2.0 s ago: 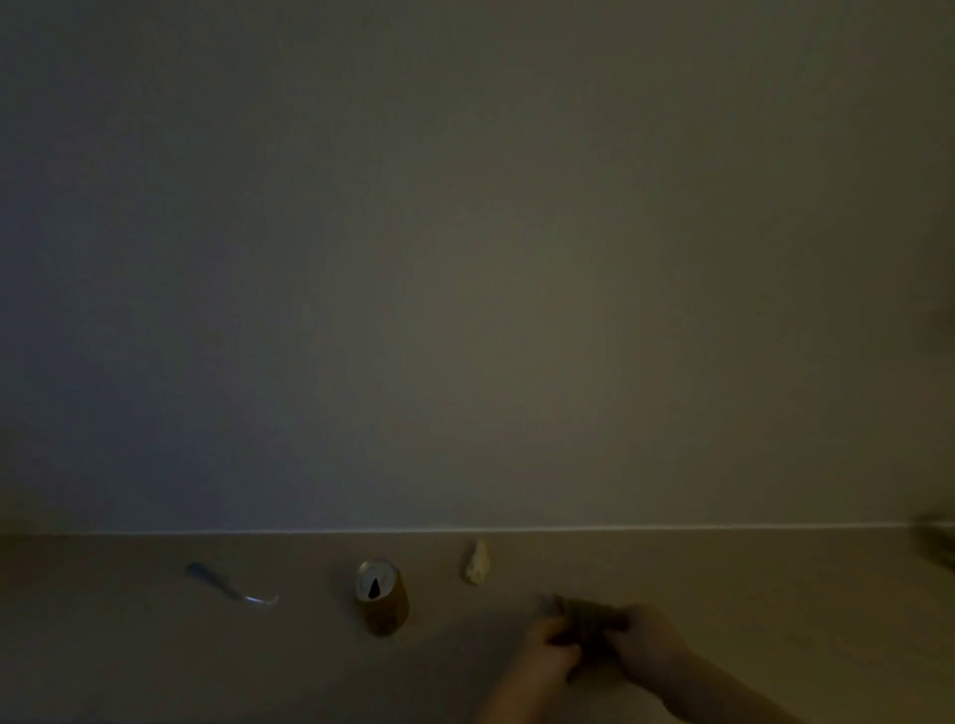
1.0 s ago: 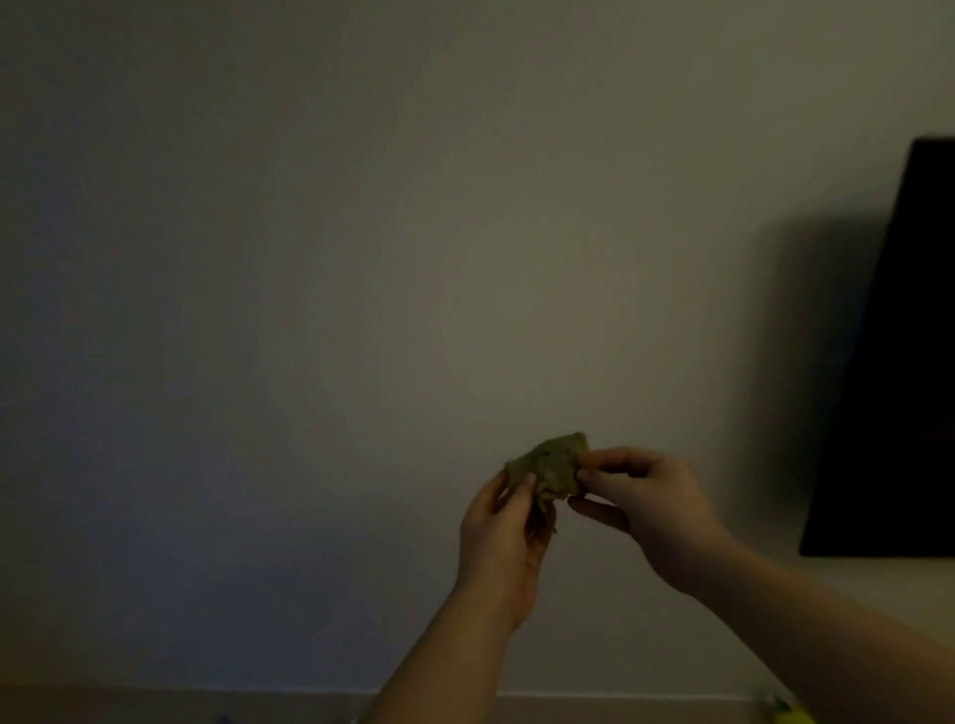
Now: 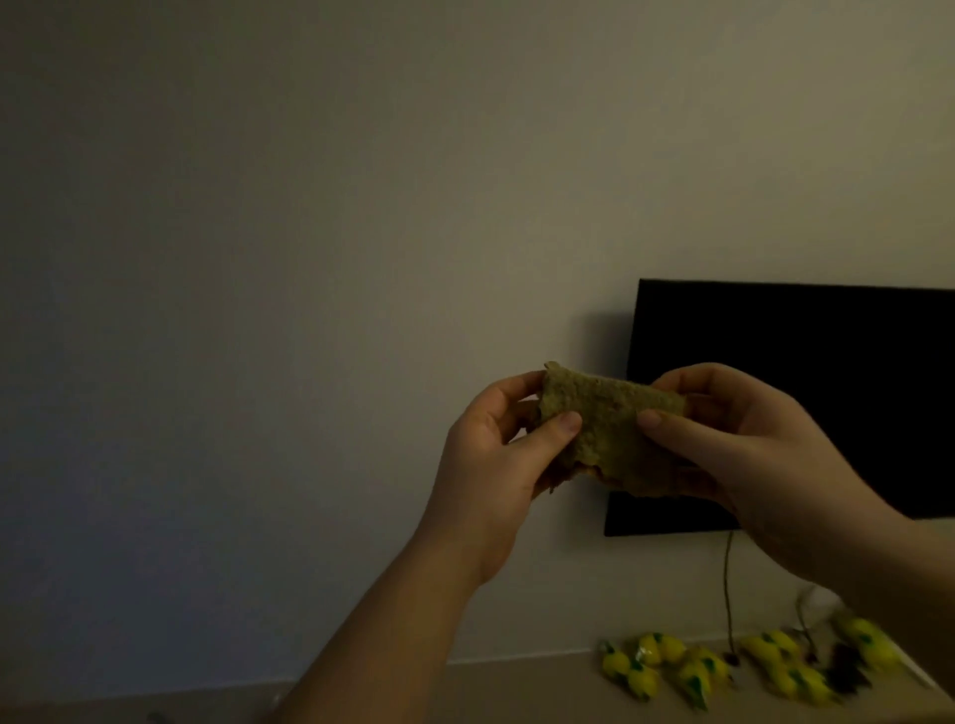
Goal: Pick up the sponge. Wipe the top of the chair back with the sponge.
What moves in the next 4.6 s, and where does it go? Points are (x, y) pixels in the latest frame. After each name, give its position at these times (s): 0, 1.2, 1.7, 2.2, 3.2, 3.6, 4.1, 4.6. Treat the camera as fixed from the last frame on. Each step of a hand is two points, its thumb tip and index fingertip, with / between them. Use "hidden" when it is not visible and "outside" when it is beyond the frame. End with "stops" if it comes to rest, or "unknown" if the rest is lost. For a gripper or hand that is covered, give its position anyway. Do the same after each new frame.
olive green sponge: (612, 430) outside outside outside outside outside outside outside
left hand: (572, 416)/(556, 373) outside outside outside outside outside outside outside
right hand: (647, 422)/(644, 400) outside outside outside outside outside outside outside

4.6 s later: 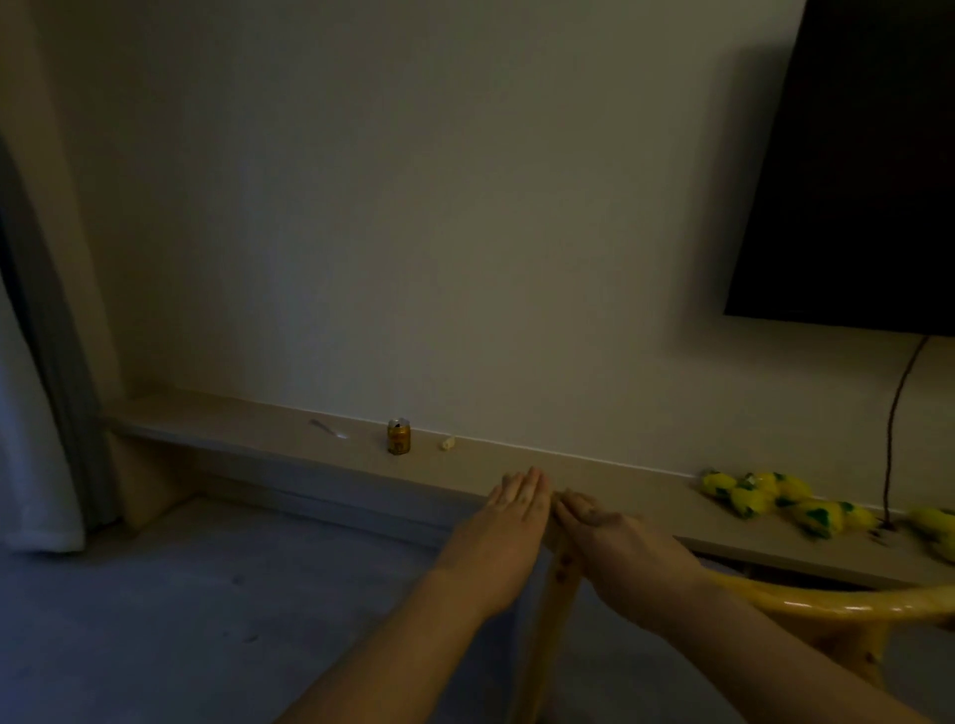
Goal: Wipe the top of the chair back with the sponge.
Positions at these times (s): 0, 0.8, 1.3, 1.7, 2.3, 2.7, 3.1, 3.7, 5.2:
olive green sponge: (570, 506) (617, 536) (612, 533) (626, 538) (601, 528) (614, 534) (621, 535) (641, 545) (688, 557)
left hand: (504, 527)/(542, 464) (507, 532)/(542, 468) (511, 535)/(538, 470) (512, 541)/(538, 471) (508, 545)/(538, 472) (509, 548)/(538, 472) (506, 548)/(537, 471) (504, 549)/(538, 472) (575, 571)/(603, 502)
right hand: (586, 552)/(546, 486) (653, 587)/(602, 519) (642, 581)/(593, 515) (667, 589)/(611, 518) (628, 570)/(584, 505) (642, 589)/(594, 521) (660, 588)/(605, 520) (679, 599)/(620, 526) (726, 682)/(678, 572)

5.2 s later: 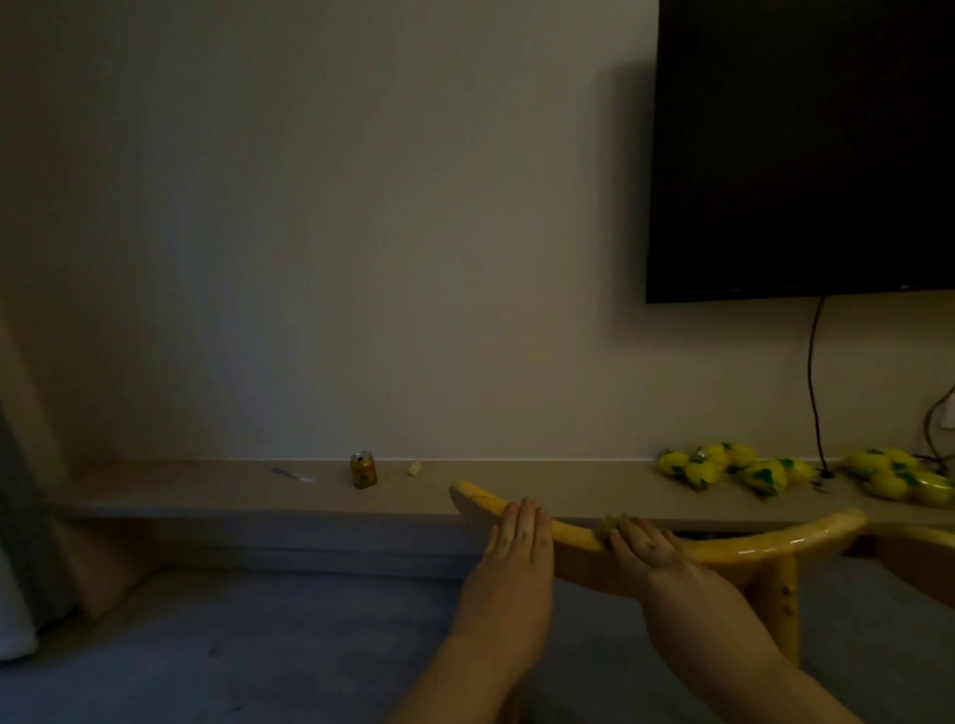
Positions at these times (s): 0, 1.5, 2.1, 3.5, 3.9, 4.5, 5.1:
olive green sponge: (618, 531) (587, 529) (601, 531) (672, 535) (725, 532) (663, 537) (718, 536)
left hand: (520, 565)/(538, 494) (527, 580)/(534, 495) (524, 577)/(532, 497) (589, 603)/(588, 508) (597, 612)/(590, 510) (589, 612)/(588, 515) (591, 614)/(588, 520)
right hand: (662, 641)/(611, 547) (613, 577)/(571, 507) (628, 577)/(585, 508) (706, 593)/(659, 511) (766, 596)/(709, 506) (701, 597)/(649, 515) (773, 592)/(701, 512)

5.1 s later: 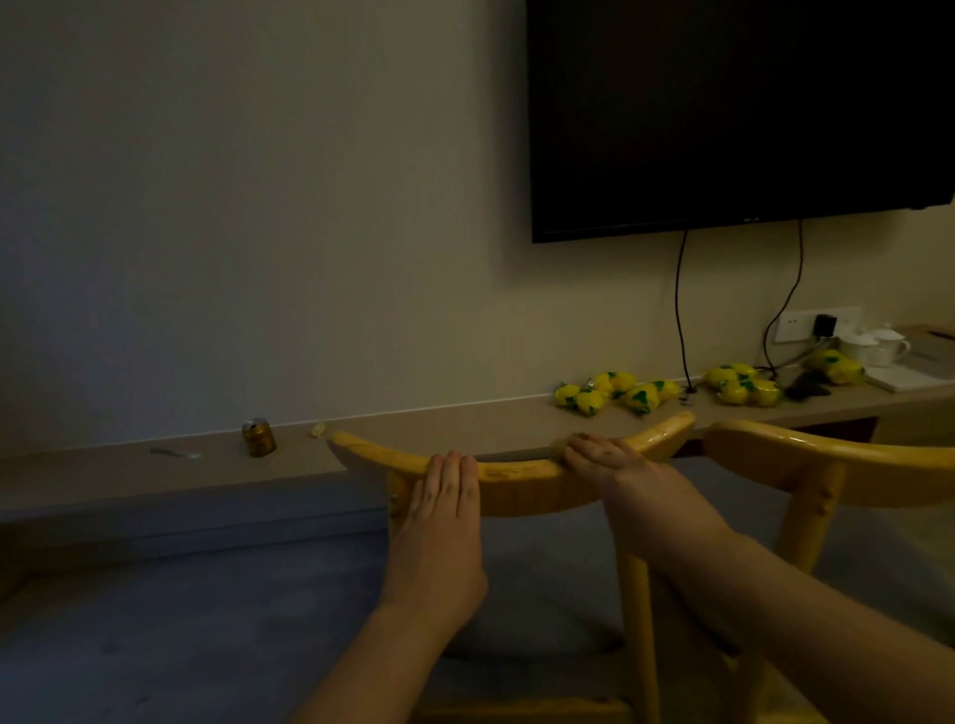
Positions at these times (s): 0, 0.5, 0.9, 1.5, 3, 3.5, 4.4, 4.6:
olive green sponge: (575, 449) (576, 449) (572, 448) (596, 443) (621, 433) (622, 434) (616, 435) (659, 412)
left hand: (468, 537)/(455, 451) (474, 538)/(461, 446) (473, 537)/(461, 445) (487, 528)/(462, 439) (568, 532)/(547, 435) stops
right hand: (617, 490)/(560, 431) (610, 485)/(555, 428) (613, 487)/(554, 428) (632, 486)/(580, 422) (680, 482)/(611, 420) (669, 477)/(611, 415) (666, 478)/(604, 420) (702, 454)/(652, 392)

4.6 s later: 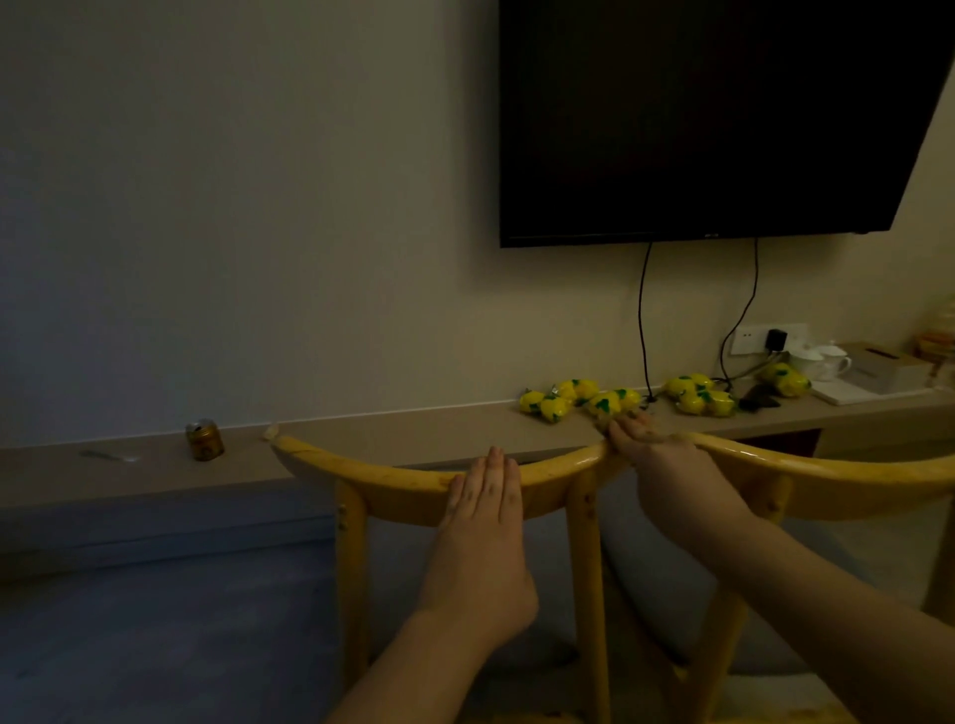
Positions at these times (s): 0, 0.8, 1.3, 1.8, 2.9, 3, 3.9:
olive green sponge: (615, 424) (571, 449) (610, 447) (598, 482) (591, 479) (587, 479) (592, 517)
left hand: (521, 545)/(504, 443) (512, 551)/(501, 447) (515, 552)/(502, 446) (516, 549)/(502, 447) (522, 552)/(504, 450) (521, 552)/(503, 450) (504, 509)/(509, 456)
right hand: (656, 468)/(609, 403) (617, 498)/(563, 434) (632, 513)/(608, 446) (598, 540)/(597, 480) (586, 528)/(589, 475) (591, 544)/(587, 483) (599, 541)/(601, 499)

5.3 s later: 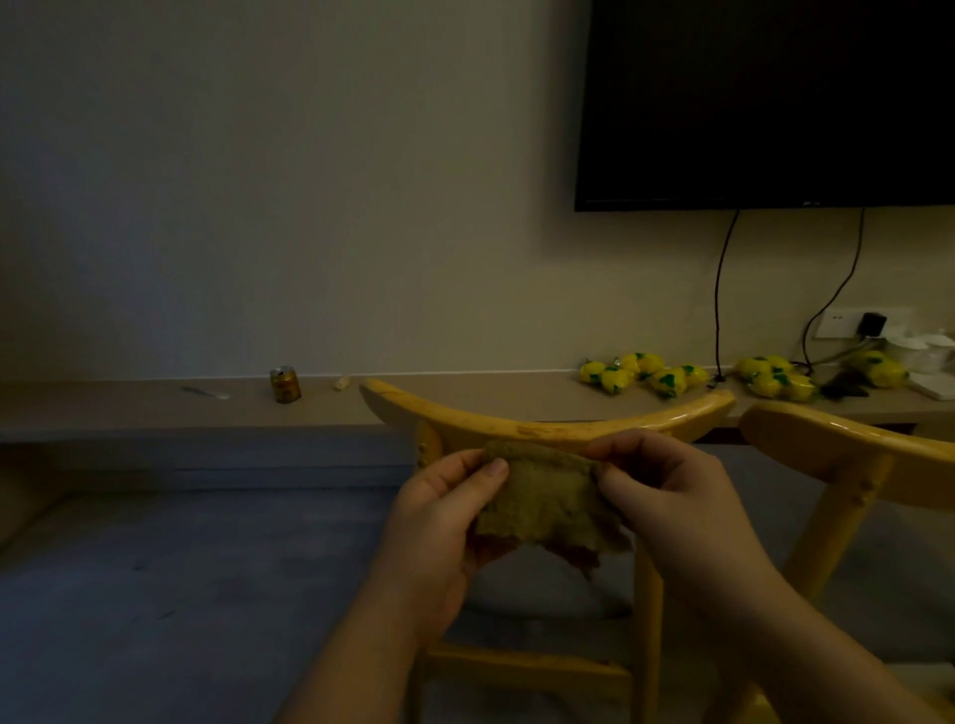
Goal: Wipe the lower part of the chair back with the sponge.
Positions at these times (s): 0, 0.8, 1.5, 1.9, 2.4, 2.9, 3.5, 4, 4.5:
olive green sponge: (546, 500) (475, 433) (476, 453) (472, 446) (489, 452) (493, 450) (501, 455) (522, 460) (523, 468)
left hand: (511, 466)/(520, 456) (455, 437)/(457, 411) (454, 447)/(457, 440) (504, 474)/(486, 446) (534, 486)/(503, 447) (567, 496)/(507, 443) (572, 499)/(514, 456) (579, 504)/(531, 457) (579, 505)/(529, 468)
right hand: (594, 470)/(583, 456) (505, 425)/(494, 419) (563, 447)/(542, 419) (577, 442)/(558, 419) (585, 453)/(559, 416) (575, 451)/(557, 414) (583, 441)/(559, 412) (587, 441)/(560, 413) (591, 438)/(561, 414)

